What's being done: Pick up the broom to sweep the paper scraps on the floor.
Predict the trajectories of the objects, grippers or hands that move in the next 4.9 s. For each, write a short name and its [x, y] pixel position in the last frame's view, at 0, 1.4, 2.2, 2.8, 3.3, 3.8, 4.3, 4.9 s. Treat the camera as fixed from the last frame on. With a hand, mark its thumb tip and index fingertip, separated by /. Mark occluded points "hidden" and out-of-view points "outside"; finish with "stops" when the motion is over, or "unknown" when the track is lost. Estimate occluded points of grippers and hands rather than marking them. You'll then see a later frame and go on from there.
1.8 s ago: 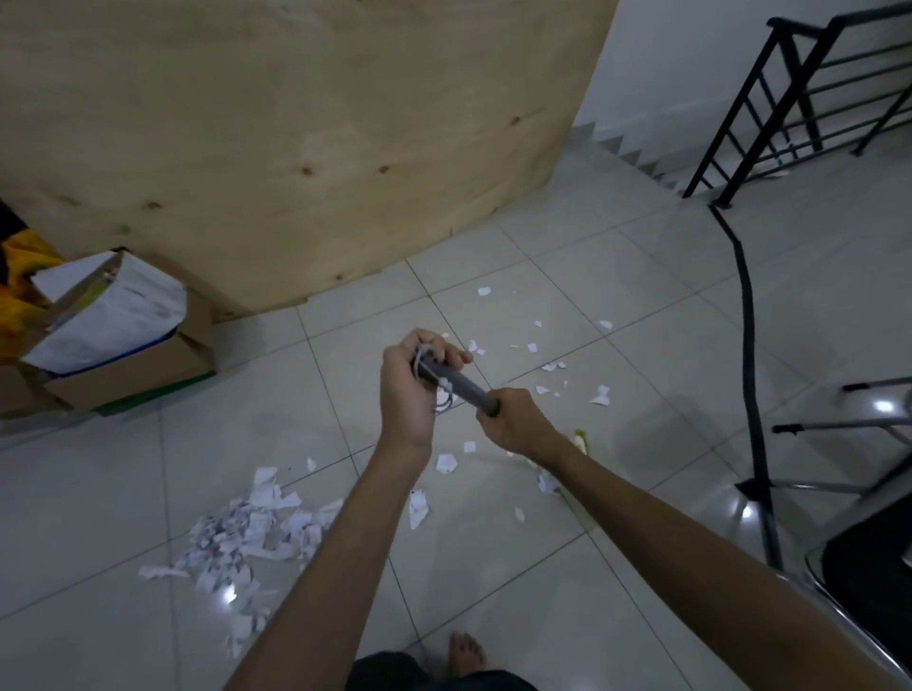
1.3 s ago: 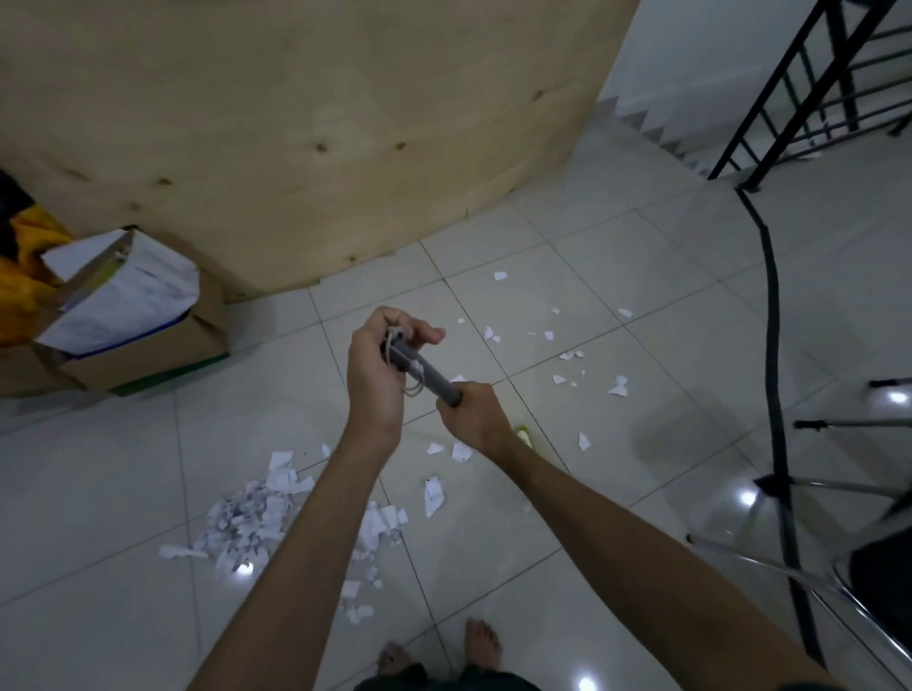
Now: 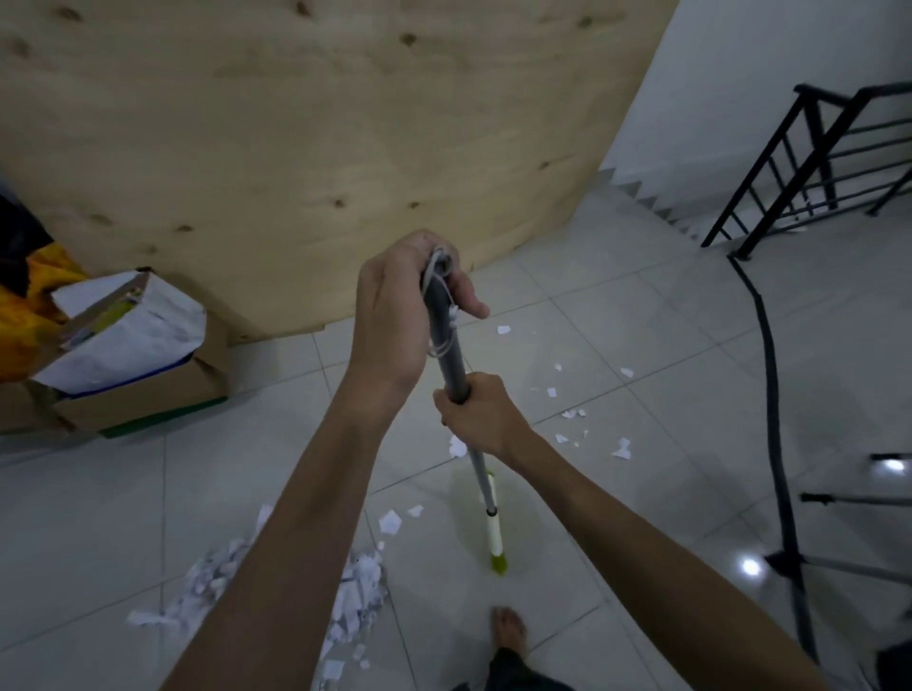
grey-handled broom with green bristles: [477, 459] [544, 350] [438, 443] [650, 473] [644, 458] [571, 522] [524, 507] [672, 357]
pile of white paper scraps: [221, 581] [221, 581] [335, 507] [524, 569] [524, 569] [524, 569] [502, 616] [257, 567]
left hand: [433, 248]/[463, 281] [530, 274]/[550, 283] [438, 258]/[474, 277] [595, 270]/[630, 298] [648, 370]/[675, 384] [567, 325]/[607, 340] [561, 305]/[603, 333] [644, 185]/[679, 206]
right hand: [440, 396]/[443, 413] [522, 372]/[521, 379] [404, 406]/[408, 421] [546, 412]/[568, 429] [590, 463]/[603, 479] [494, 460]/[517, 471] [481, 447]/[499, 458] [579, 325]/[599, 338]

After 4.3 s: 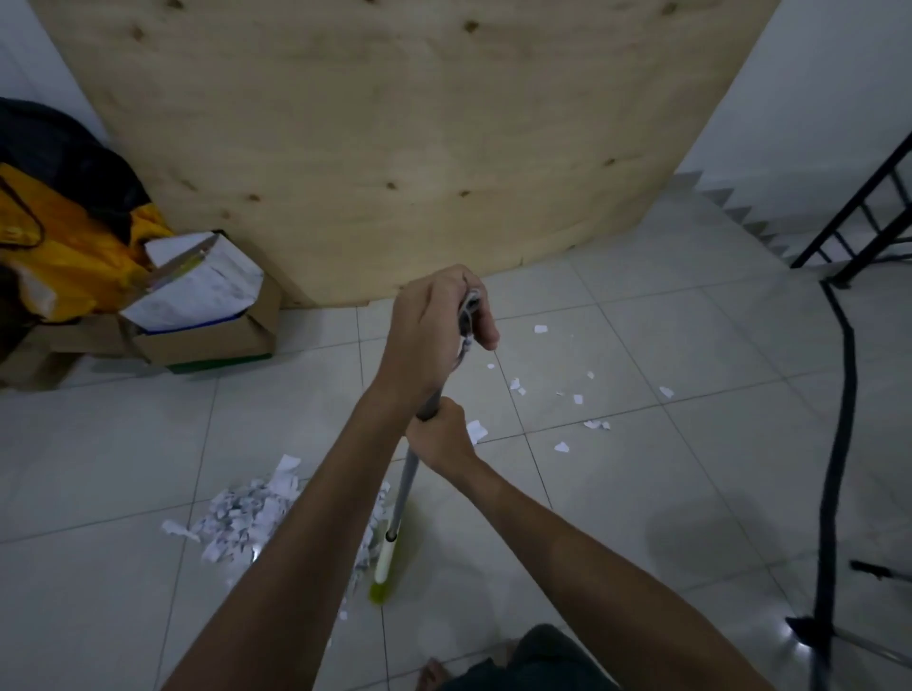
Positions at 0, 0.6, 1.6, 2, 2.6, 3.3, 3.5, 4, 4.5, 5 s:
grey-handled broom with green bristles: [409, 470] [604, 354] [687, 294] [651, 275] [555, 263] [428, 347] [419, 350] [498, 291] [598, 230] [620, 269]
pile of white paper scraps: [245, 520] [261, 504] [261, 504] [261, 504] [261, 504] [261, 504] [280, 405] [265, 518] stops
left hand: [455, 278]/[486, 309] [568, 167]/[598, 190] [672, 276]/[697, 263] [639, 230]/[660, 228] [551, 170]/[574, 172] [441, 184]/[468, 192] [459, 184]/[484, 198] [487, 104]/[520, 115] [580, 170]/[602, 175] [604, 243]/[621, 243]
right hand: [410, 416]/[418, 427] [539, 315]/[555, 330] [676, 315]/[672, 317] [633, 299]/[631, 305] [523, 288]/[530, 297] [414, 325]/[418, 329] [414, 328]/[418, 331] [470, 278]/[479, 289] [585, 257]/[585, 264] [611, 288]/[611, 293]

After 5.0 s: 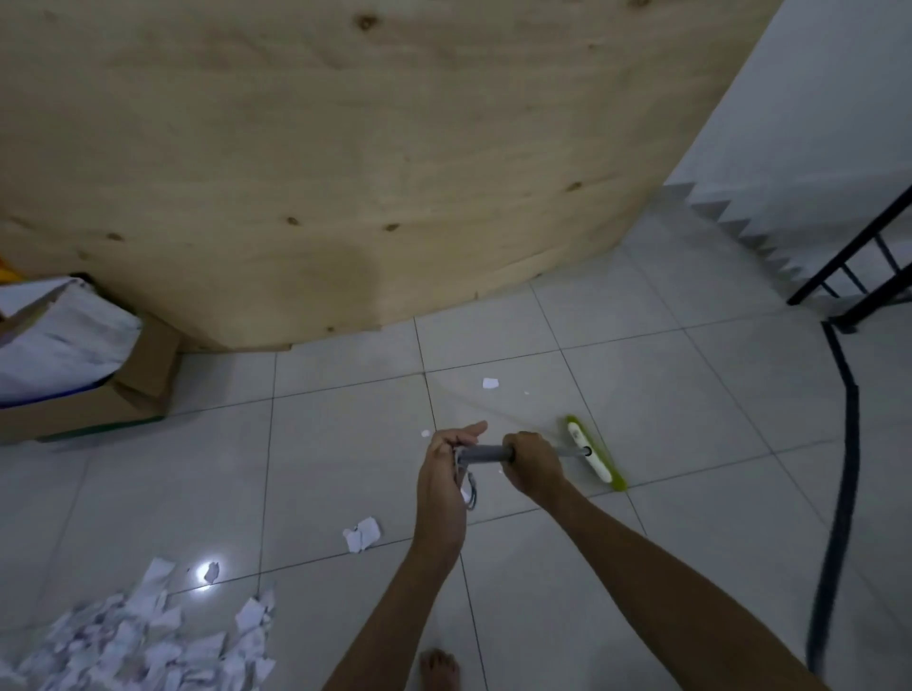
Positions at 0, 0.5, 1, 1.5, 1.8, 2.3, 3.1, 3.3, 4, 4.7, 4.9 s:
grey-handled broom with green bristles: [502, 453] [389, 416] [229, 547] outside [38, 597] [257, 399] [422, 323] [406, 330] [248, 348] outside outside
pile of white paper scraps: [142, 644] [142, 644] [142, 644] outside [11, 687] [104, 617] [104, 617] [104, 617] [104, 617] outside outside
left hand: [455, 443]/[480, 449] [309, 371]/[336, 370] [15, 347]/[33, 352] outside outside/[4, 359] [141, 138]/[186, 154] [373, 301]/[395, 297] [349, 315]/[370, 305] [138, 276]/[156, 262] outside outside
right hand: [504, 455]/[506, 458] [399, 421]/[399, 428] [188, 463]/[210, 466] [58, 528]/[53, 548] [104, 500]/[105, 516] [253, 355]/[277, 372] [430, 338]/[432, 347] [412, 344]/[413, 353] [251, 370]/[265, 375] outside outside

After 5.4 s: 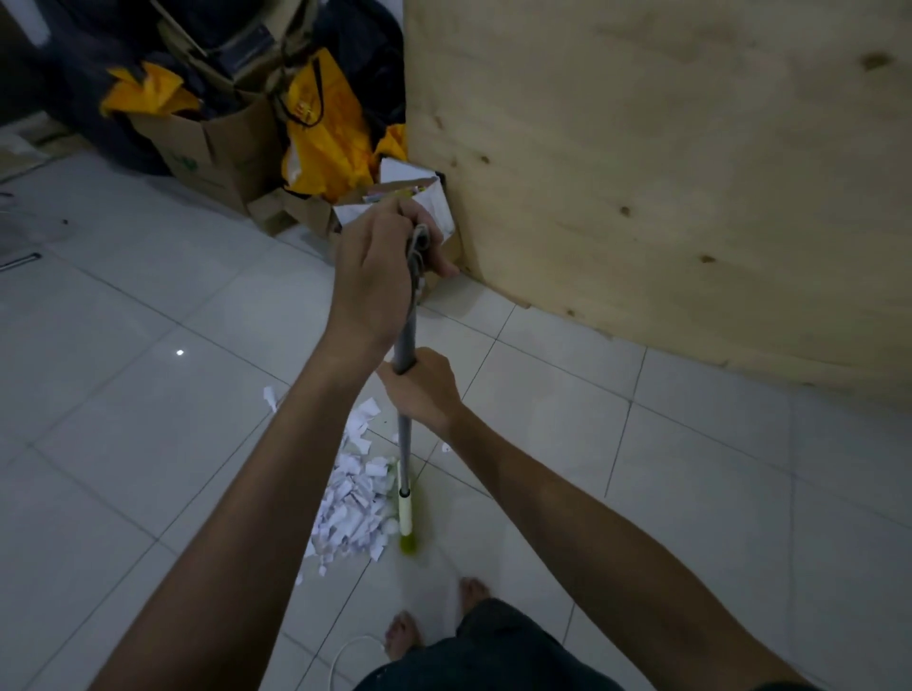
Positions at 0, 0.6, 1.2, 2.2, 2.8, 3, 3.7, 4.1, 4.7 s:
grey-handled broom with green bristles: [405, 427] [428, 331] [245, 334] outside outside outside outside hidden hidden
left hand: [401, 214]/[436, 235] [361, 240]/[394, 243] [140, 249]/[157, 239] outside outside outside unknown
right hand: [379, 364]/[395, 379] [415, 341]/[424, 345] [255, 346]/[266, 353] [21, 370]/[82, 373] outside outside unknown

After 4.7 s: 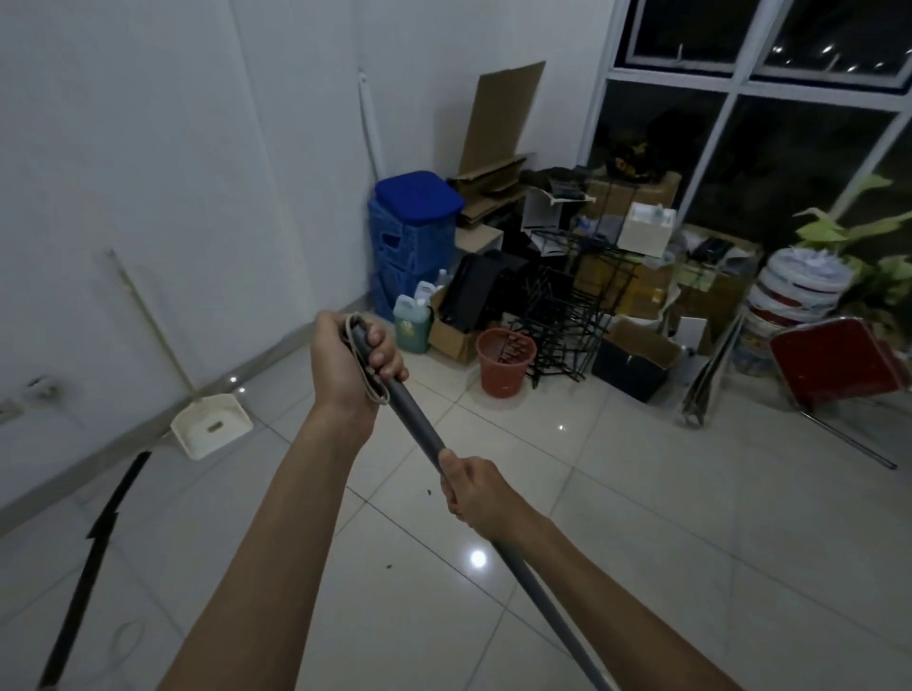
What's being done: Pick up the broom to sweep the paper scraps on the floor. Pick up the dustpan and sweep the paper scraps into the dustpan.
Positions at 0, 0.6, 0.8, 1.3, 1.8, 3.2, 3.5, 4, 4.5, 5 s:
grey-handled broom with green bristles: [507, 556] [349, 384] [302, 341] [226, 285] [189, 237] [175, 191] [191, 209] [189, 216] [212, 255] [218, 276]
cream long-handled dustpan: [209, 422] [209, 422] [209, 422] [209, 422] [209, 422] [209, 422] [209, 422] [209, 422] [209, 422] [135, 293]
left hand: [356, 317]/[373, 342] [235, 228]/[245, 241] [195, 197]/[201, 208] [135, 164]/[139, 172] [115, 143]/[115, 146] [142, 150]/[148, 162] [164, 167]/[168, 170] [148, 166]/[160, 176] [120, 197]/[125, 196] [104, 240]/[101, 242]
right hand: [434, 449]/[447, 496] [310, 329]/[332, 369] [273, 294]/[291, 331] [204, 248]/[223, 282] [177, 214]/[194, 243] [188, 201]/[202, 228] [205, 215]/[199, 224] [215, 247]/[208, 246] [208, 253]/[205, 249] [218, 288]/[214, 281]

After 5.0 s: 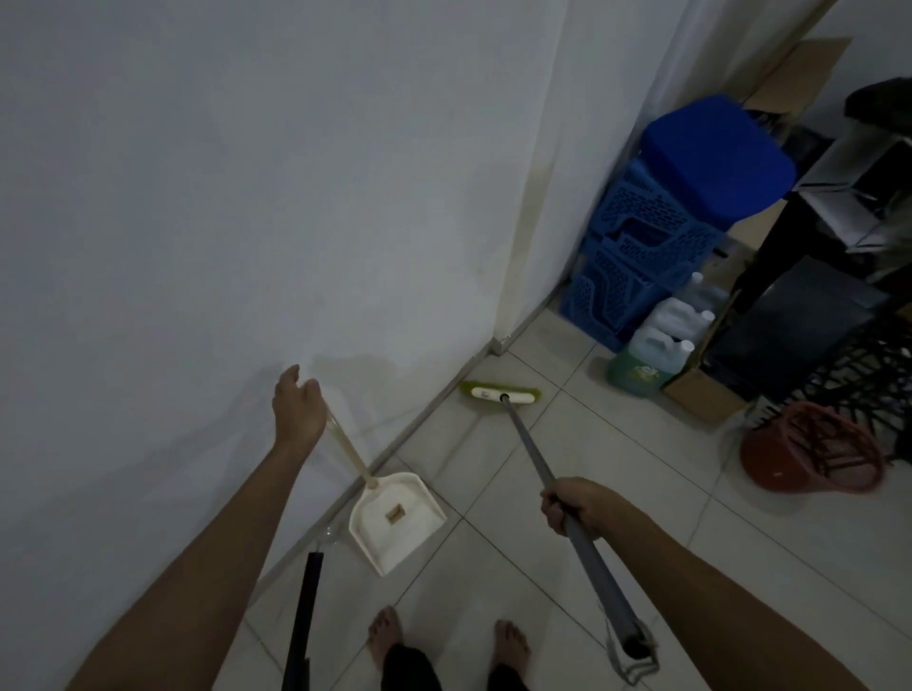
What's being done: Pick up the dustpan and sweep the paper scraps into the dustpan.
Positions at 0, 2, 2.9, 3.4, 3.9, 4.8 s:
grey-handled broom with green bristles: [544, 474] [596, 495] [752, 639] outside outside outside
cream long-handled dustpan: [392, 516] [408, 518] [538, 562] [611, 586] [758, 682] outside
left hand: [308, 383]/[294, 372] [449, 390]/[459, 408] [570, 454]/[580, 477] [808, 541]/[837, 575] outside outside
right hand: [548, 503]/[551, 502] [603, 511]/[609, 523] [749, 657]/outside outside outside outside

